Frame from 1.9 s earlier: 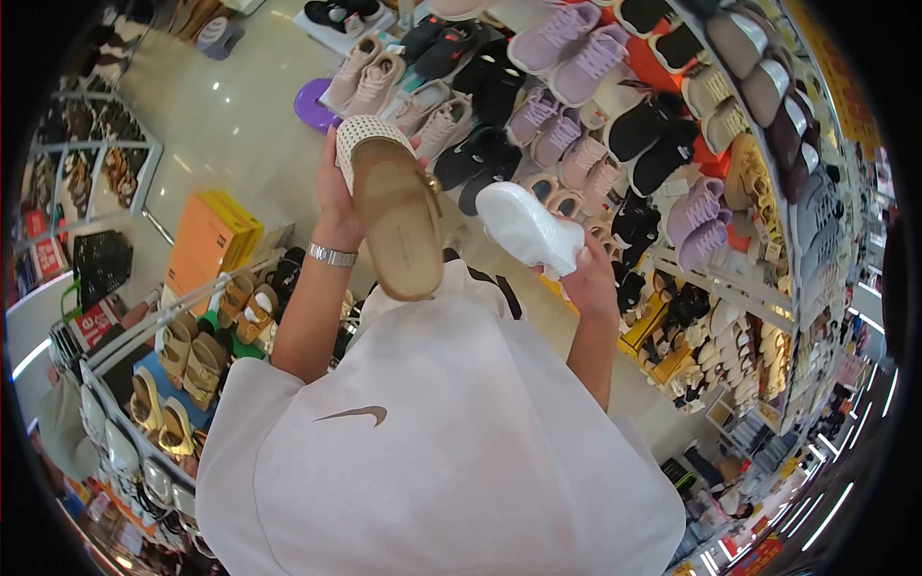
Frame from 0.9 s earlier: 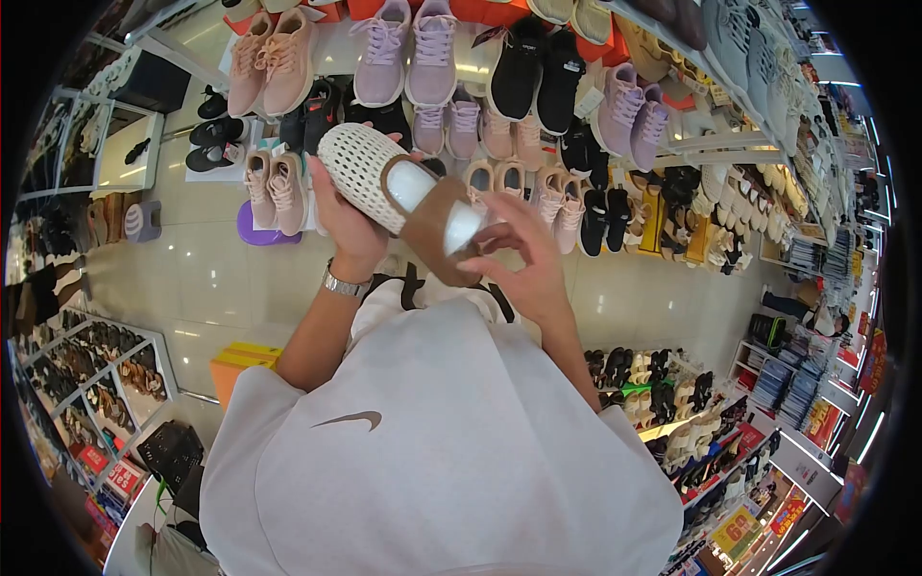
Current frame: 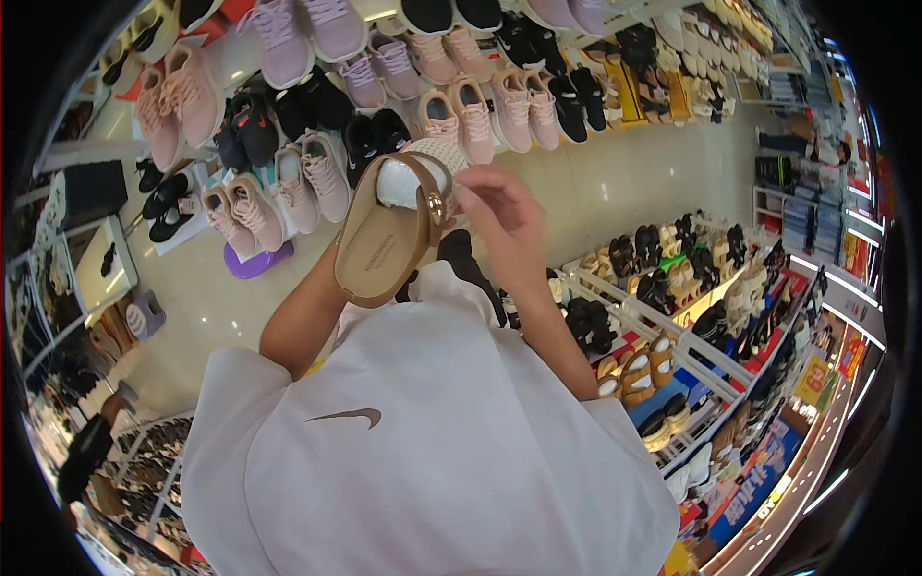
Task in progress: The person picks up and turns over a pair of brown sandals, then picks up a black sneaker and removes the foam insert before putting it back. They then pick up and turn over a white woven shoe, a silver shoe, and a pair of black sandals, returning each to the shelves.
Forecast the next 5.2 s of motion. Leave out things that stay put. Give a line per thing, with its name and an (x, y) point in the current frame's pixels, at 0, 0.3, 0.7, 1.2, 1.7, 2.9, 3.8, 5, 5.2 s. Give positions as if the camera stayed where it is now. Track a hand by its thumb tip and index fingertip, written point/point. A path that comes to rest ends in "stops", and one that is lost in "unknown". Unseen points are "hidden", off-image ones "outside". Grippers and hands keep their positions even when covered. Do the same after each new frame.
white woven mule with brown strap: (399, 223) (463, 180) (576, 165) (661, 187) (682, 187) (734, 150) (718, 53) outside outside
white foam shoe insert: (409, 181) (473, 150) (582, 140) (672, 170) (685, 175) (719, 142) (716, 59) hidden hidden
white woven mule with brown strap and tag: hidden hidden hidden hidden hidden hidden (739, 10) (752, 29) (769, 56)
white foam shoe insert: hidden hidden hidden hidden hidden hidden hidden (716, 7) (733, 46)
left hand: (392, 165)/(429, 165) (445, 90)/(496, 111) (564, 77)/(584, 100) (675, 115)/(680, 140) (694, 126)/(711, 146) (737, 145)/(741, 119) (720, 70)/(711, 70) outside outside
right hand: (462, 199)/(464, 183) (536, 219)/(523, 211) (597, 217)/(571, 212) (673, 217)/(653, 219) (680, 230)/(665, 213) (729, 172)/(723, 172) (750, 63)/(740, 58) (721, 28)/(713, 29) (742, 70)/(733, 67)

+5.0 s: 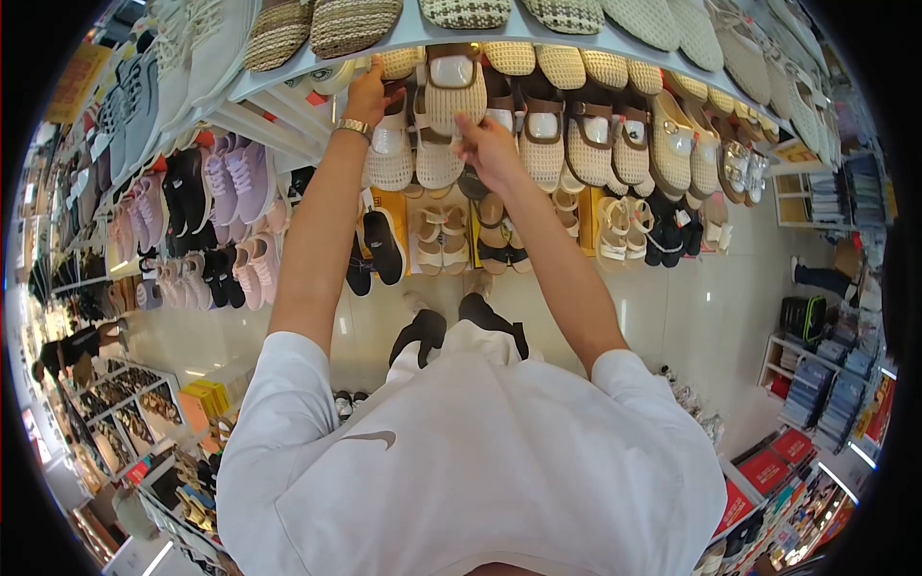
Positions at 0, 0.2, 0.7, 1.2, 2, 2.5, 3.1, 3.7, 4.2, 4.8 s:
white woven mule with brown strap: (396, 60) (392, 57) (394, 40) stops
white woven mule with brown strap and tag: (454, 86) (466, 149) (467, 375) (453, 368) (619, 375) (696, 395) (730, 353) (765, 278) (749, 251) (786, 269)
white foam shoe insert: (452, 71) (475, 148) (509, 351) (483, 331) (600, 370) (663, 428) (664, 408) (728, 346) (723, 299) (739, 256)
left hand: (375, 56)/(390, 64) (375, 64)/(391, 72) (442, 297)/(483, 344) (456, 326)/(480, 318) (567, 346)/(575, 309) (671, 323)/(682, 338) (696, 299)/(704, 323) (723, 249)/(740, 282) (692, 227)/(713, 230) (726, 237)/(736, 227)
right hand: (459, 116)/(458, 123) (494, 198)/(491, 193) (570, 326)/(554, 315) (508, 383)/(506, 371) (624, 399)/(617, 384) (679, 444)/(675, 424) (684, 408)/(680, 396) (745, 342)/(736, 331) (740, 304)/(732, 285) (753, 263)/(742, 243)

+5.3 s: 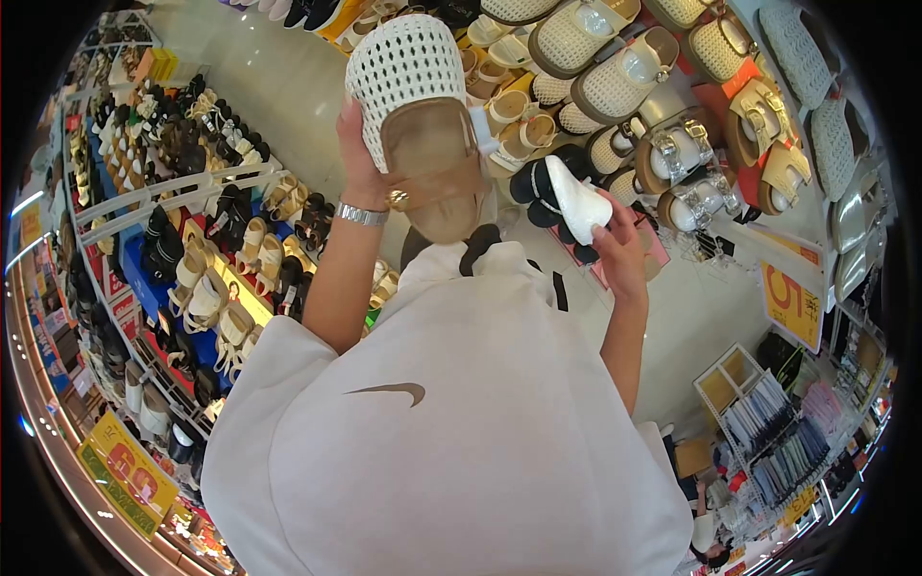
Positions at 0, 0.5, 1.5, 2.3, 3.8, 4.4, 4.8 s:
white woven mule with brown strap and tag: (419, 130) (352, 123) (195, 140) (197, 91) outside outside outside
white foam shoe insert: (578, 202) (468, 220) (201, 135) (209, 69) outside outside hidden
left hand: (337, 89)/(403, 64) (304, 152)/(337, 88) (168, 138)/(206, 105) (187, 67)/(200, 60) outside outside outside
right hand: (596, 227)/(600, 193) (506, 246)/(517, 181) (221, 154)/(210, 109) (218, 100)/(218, 105) outside outside outside

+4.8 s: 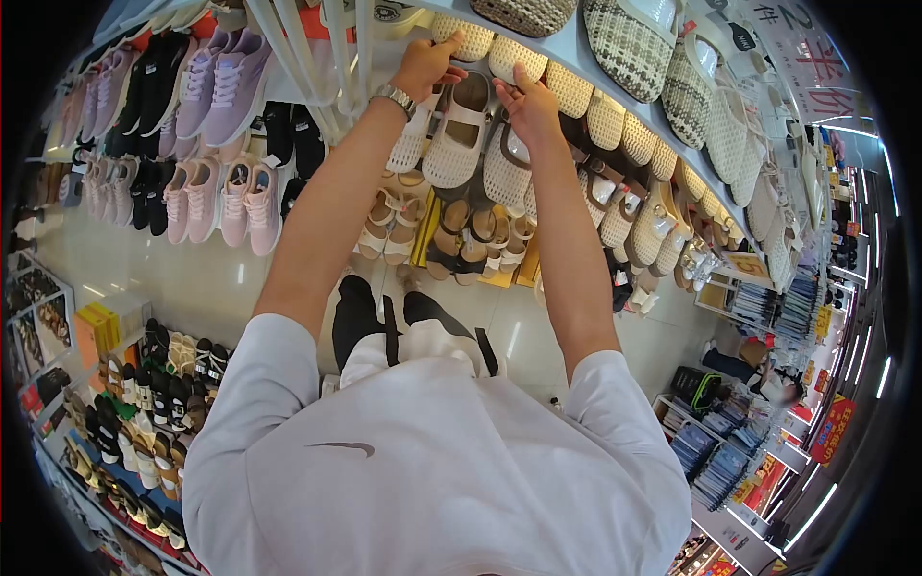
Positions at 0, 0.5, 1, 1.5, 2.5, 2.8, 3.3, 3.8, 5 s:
left hand: (463, 33)/(458, 50) (458, 35)/(458, 57) (320, 361)/(321, 360) (258, 381)/(264, 377) (233, 383)/(240, 383) (140, 395)/(145, 393) (60, 434)/(59, 435) unknown
right hand: (519, 64)/(515, 67) (519, 64)/(510, 67) (373, 286)/(366, 278) (281, 240)/(285, 236) (170, 281)/(176, 279) (122, 302)/(126, 299) (76, 388)/(78, 385) unknown

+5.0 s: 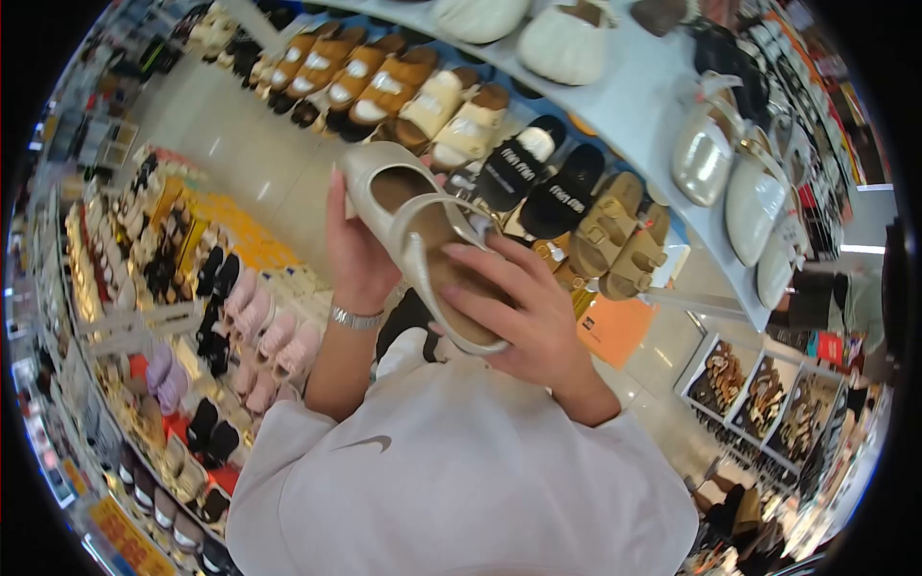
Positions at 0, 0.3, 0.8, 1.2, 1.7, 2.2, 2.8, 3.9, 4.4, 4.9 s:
silver Mary Jane shoe: (425, 245) (364, 252) (299, 258) (255, 254) (232, 235) (196, 176) (190, 132) (147, 122) (140, 108) (145, 75)
left hand: (332, 173)/(402, 148) (316, 212)/(364, 202) (239, 219)/(262, 215) (217, 233)/(239, 228) (204, 232)/(220, 221) (171, 178)/(179, 190) (169, 130)/(173, 136) (125, 123)/(127, 118) (122, 111)/(126, 117) (134, 76)/(137, 82)
right hand: (473, 321)/(455, 290) (355, 321)/(328, 266) (255, 248)/(266, 203) (215, 241)/(220, 219) (208, 221)/(216, 209) (185, 153)/(189, 157) (187, 129)/(196, 118) (154, 113)/(162, 109) (150, 93)/(150, 89) (143, 66)/(150, 60)

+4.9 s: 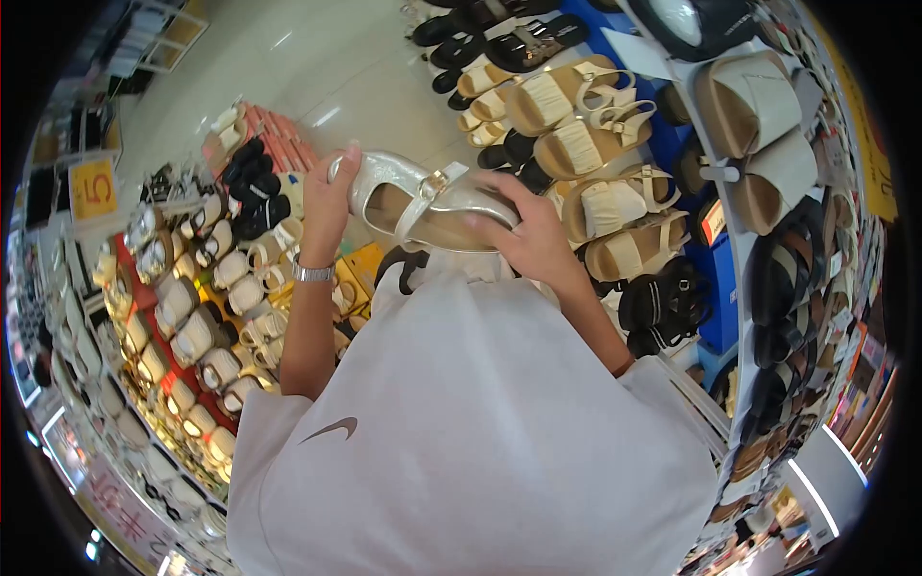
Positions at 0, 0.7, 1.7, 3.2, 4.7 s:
silver Mary Jane shoe: (425, 202) (477, 103) (468, 138) (525, 480) (612, 524)
left hand: (352, 146)/(363, 170) (443, 49)/(460, 51) (476, 87)/(501, 83) (555, 441)/(534, 438) (588, 542)/(593, 545)
right hand: (467, 228)/(474, 185) (516, 139)/(519, 136) (448, 194)/(507, 176) (522, 513)/(533, 518) (594, 529)/(602, 525)

